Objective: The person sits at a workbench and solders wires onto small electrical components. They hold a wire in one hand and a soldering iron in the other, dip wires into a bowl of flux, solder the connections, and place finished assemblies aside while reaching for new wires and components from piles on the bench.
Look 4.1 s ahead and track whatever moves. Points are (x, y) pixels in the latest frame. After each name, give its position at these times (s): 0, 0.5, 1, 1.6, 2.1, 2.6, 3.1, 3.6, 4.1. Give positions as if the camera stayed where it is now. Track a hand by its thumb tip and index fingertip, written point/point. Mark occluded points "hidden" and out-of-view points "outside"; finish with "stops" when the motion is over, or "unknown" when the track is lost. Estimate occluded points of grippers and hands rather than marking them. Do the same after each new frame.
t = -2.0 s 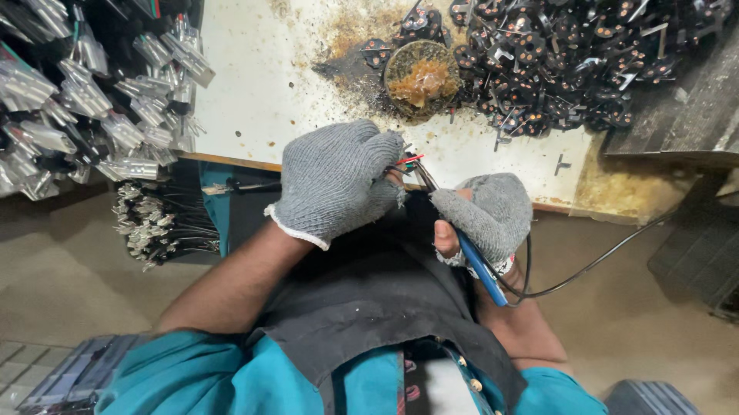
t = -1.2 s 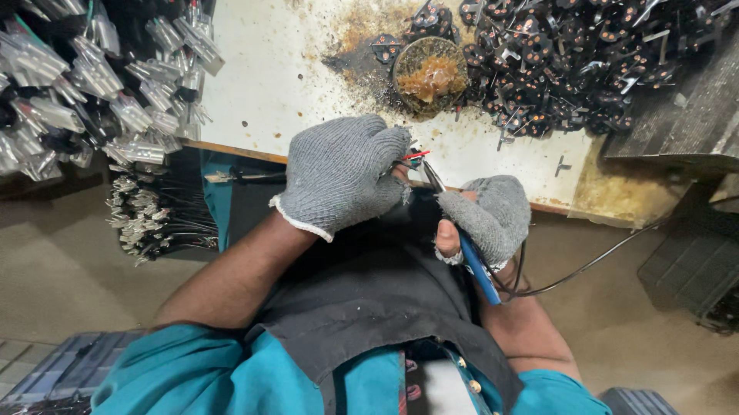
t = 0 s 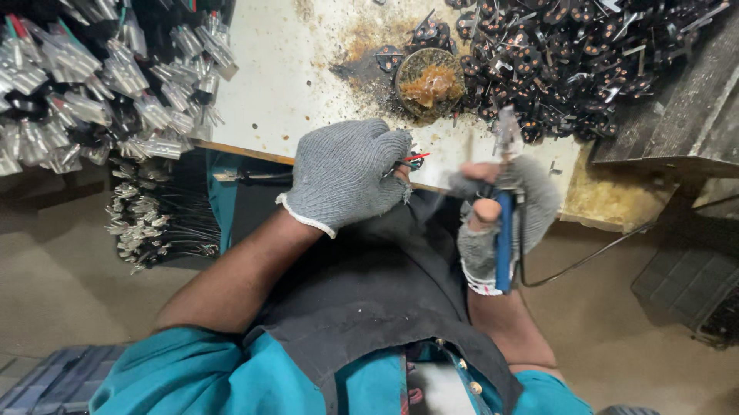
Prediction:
blue-handled soldering iron: (506, 202) (497, 204) (555, 234) (506, 197) (497, 185) (499, 126) (508, 90) (504, 120) (499, 173)
black cable with red and green wires: (409, 159) (431, 175) (477, 214) (411, 183) (401, 170) (348, 62) (383, 18) (375, 43) (404, 167)
small round black switch plate: (415, 163) (439, 172) (501, 200) (423, 139) (412, 124) (350, 27) outside outside (441, 148)
left hand: (400, 168)/(396, 154) (424, 191)/(429, 167) (463, 222)/(469, 197) (417, 194)/(416, 181) (420, 181)/(414, 175) (371, 88)/(351, 87) (410, 19)/(394, 15) (403, 46)/(387, 44) (428, 186)/(418, 183)
right hand: (458, 195)/(479, 177) (430, 192)/(479, 174) (486, 204)/(492, 203) (441, 187)/(506, 165) (433, 179)/(444, 174) (441, 109)/(484, 99) (457, 72)/(469, 74) (454, 100)/(471, 101) (441, 158)/(454, 133)

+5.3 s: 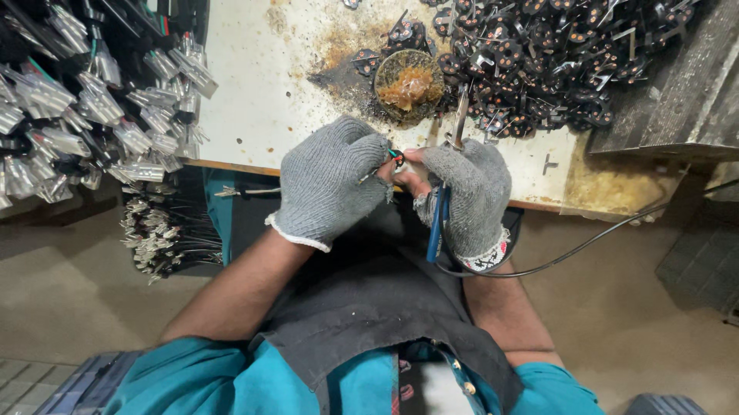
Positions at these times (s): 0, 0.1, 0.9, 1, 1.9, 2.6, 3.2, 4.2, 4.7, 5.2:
blue-handled soldering iron: (445, 184) (445, 187) (441, 226) (442, 222) (436, 225) (431, 236) (501, 216) (460, 174) (450, 157) (421, 202)
small round black switch plate: (400, 160) (399, 162) (390, 157) (389, 152) (384, 156) (385, 154) (384, 165) (391, 160) stops
left hand: (389, 165)/(382, 157) (390, 170)/(382, 160) (379, 164)/(375, 154) (379, 158)/(375, 149) (378, 163)/(372, 150) (378, 165)/(372, 152) (374, 170)/(371, 162) (383, 163)/(376, 158) (374, 160)/(371, 154) (379, 165)/(374, 157)
right hand: (398, 176)/(412, 154) (400, 177)/(412, 157) (406, 227)/(418, 187) (407, 211)/(416, 187) (406, 210)/(410, 193) (405, 222)/(403, 211) (462, 198)/(476, 183) (430, 156)/(431, 157) (417, 143)/(423, 133) (400, 179)/(401, 175)

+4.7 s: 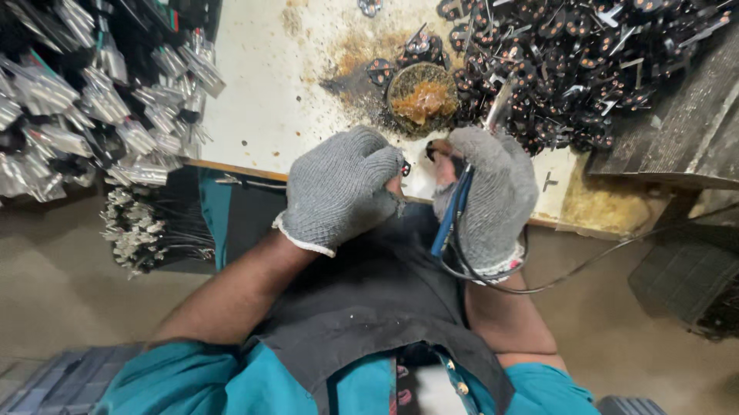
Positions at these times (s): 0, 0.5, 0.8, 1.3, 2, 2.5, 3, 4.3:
blue-handled soldering iron: (468, 175) (439, 218) (460, 208) (473, 207) (486, 226) (595, 222) (488, 211) (452, 213)
black cable with red and green wires: (401, 167) (403, 172) (404, 175) (408, 179) (376, 202) (442, 199) hidden (12, 370)
small round black switch plate: (405, 168) (408, 172) (409, 175) (420, 185) (429, 203) (540, 214) hidden hidden
small round black switch plate: (435, 150) (431, 158) (431, 157) (432, 160) (432, 160) (432, 160) (432, 160) (413, 163)
left hand: (391, 173)/(390, 168) (396, 178)/(392, 171) (397, 183)/(393, 176) (406, 194)/(395, 181) (378, 212)/(374, 181) (417, 212)/(415, 196) (610, 90)/(652, 52) (264, 254)/(254, 240)
right hand: (434, 159)/(443, 150) (419, 195)/(421, 191) (423, 179)/(431, 173) (404, 210)/(434, 170) (427, 217)/(441, 190) (501, 221)/(568, 186) (471, 184)/(475, 171) (425, 180)/(434, 182)

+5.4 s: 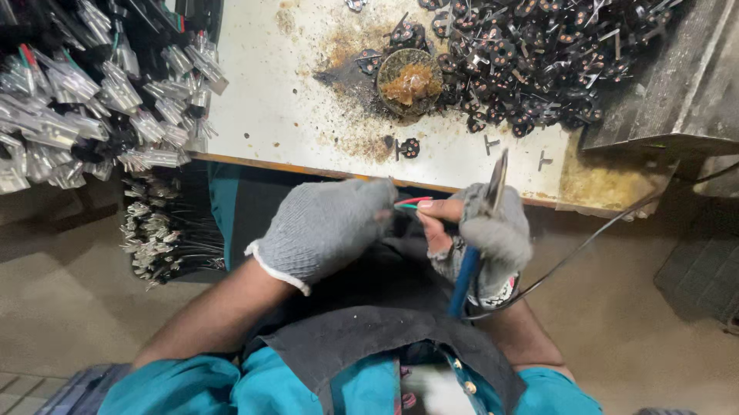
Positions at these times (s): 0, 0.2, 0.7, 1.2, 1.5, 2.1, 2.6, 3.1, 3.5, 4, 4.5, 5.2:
blue-handled soldering iron: (477, 240) (498, 249) (497, 239) (497, 200) (494, 201) (491, 201) (479, 157) (451, 162) (452, 178) (462, 198) (457, 209) (447, 219)
black cable with red and green wires: (398, 204) (385, 205) (394, 205) (394, 187) (397, 190) (389, 191) (346, 93) (361, 86) (371, 152) (389, 149) stops
left hand: (387, 219)/(387, 205) (393, 226)/(405, 194) (412, 220)/(407, 217) (410, 199)/(405, 185) (406, 202)/(402, 189) (408, 208)/(397, 193) (375, 102)/(357, 99) (387, 91)/(368, 83) (384, 155)/(372, 146) (395, 157)/(382, 145) (395, 152)/(384, 139) (392, 150)/(384, 139)
right hand: (425, 213)/(444, 218) (426, 218)/(433, 217) (432, 221)/(435, 218) (432, 200)/(446, 184) (427, 197)/(440, 189) (423, 198)/(433, 192) (432, 140)/(447, 136) (423, 146)/(418, 122) (406, 173)/(424, 147) (433, 197)/(445, 163) (429, 191)/(435, 173) (424, 199)/(428, 191)

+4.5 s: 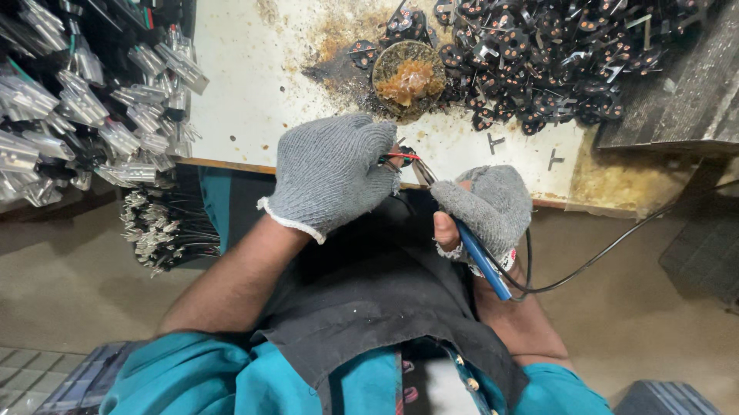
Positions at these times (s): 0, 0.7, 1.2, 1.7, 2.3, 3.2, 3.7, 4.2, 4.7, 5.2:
blue-handled soldering iron: (461, 228) (449, 232) (445, 227) (450, 228) (457, 217) (491, 205) (475, 188) (490, 189) (490, 194) (514, 170)
black cable with red and green wires: (388, 157) (389, 155) (390, 152) (389, 152) (386, 157) (369, 174) (384, 171) (377, 186) (385, 191) (333, 95)
small round black switch plate: (405, 156) (405, 156) (405, 156) (405, 156) (402, 154) (396, 165) (404, 155) (407, 155) (395, 137) (348, 38)
left hand: (394, 164)/(382, 150) (391, 162)/(382, 150) (391, 166)/(383, 149) (392, 162)/(383, 150) (391, 165)/(381, 150) (377, 188)/(377, 161) (386, 178)/(380, 177) (387, 197)/(390, 184) (406, 204)/(401, 191) (364, 103)/(346, 101)
right hand: (431, 208)/(437, 188) (425, 209)/(430, 201) (424, 216)/(426, 199) (426, 213)/(426, 196) (430, 197)/(441, 178) (460, 218)/(476, 175) (416, 195)/(465, 170) (417, 186)/(476, 167) (420, 196)/(440, 185) (451, 151)/(505, 147)

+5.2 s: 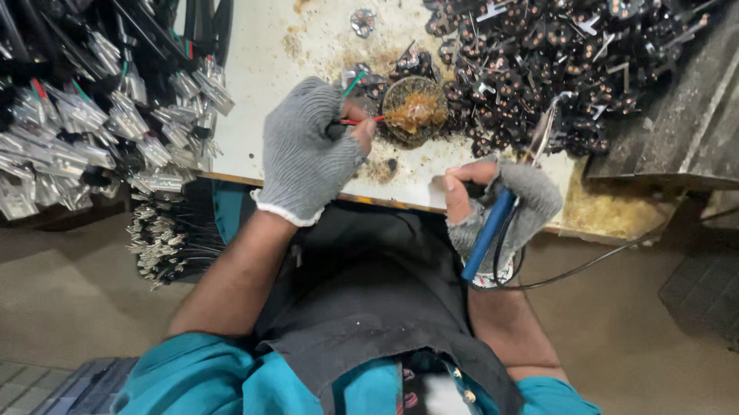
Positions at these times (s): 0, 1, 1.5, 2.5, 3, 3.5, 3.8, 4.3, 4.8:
blue-handled soldering iron: (507, 194) (496, 204) (475, 228) (444, 203) (438, 213) (450, 252) (446, 249) (440, 251) (448, 253)
black cable with red and green wires: (344, 121) (332, 140) (381, 237) (393, 177) stops
small round black switch plate: (359, 73) (342, 84) (419, 212) (401, 179) (401, 183) (399, 182) stops
left hand: (372, 129)/(355, 127) (367, 147)/(345, 149) (395, 266)/(387, 258) (392, 191)/(385, 174) (394, 196)/(386, 177) (391, 190)/(383, 182) (390, 185)/(382, 174) stops
right hand: (449, 175)/(498, 173) (441, 179)/(478, 176) (441, 208)/(428, 201) (404, 192)/(416, 178) (397, 196)/(414, 183) (418, 238)/(429, 220) (420, 234)/(424, 219) (418, 230)/(420, 224) (425, 236)/(428, 220)

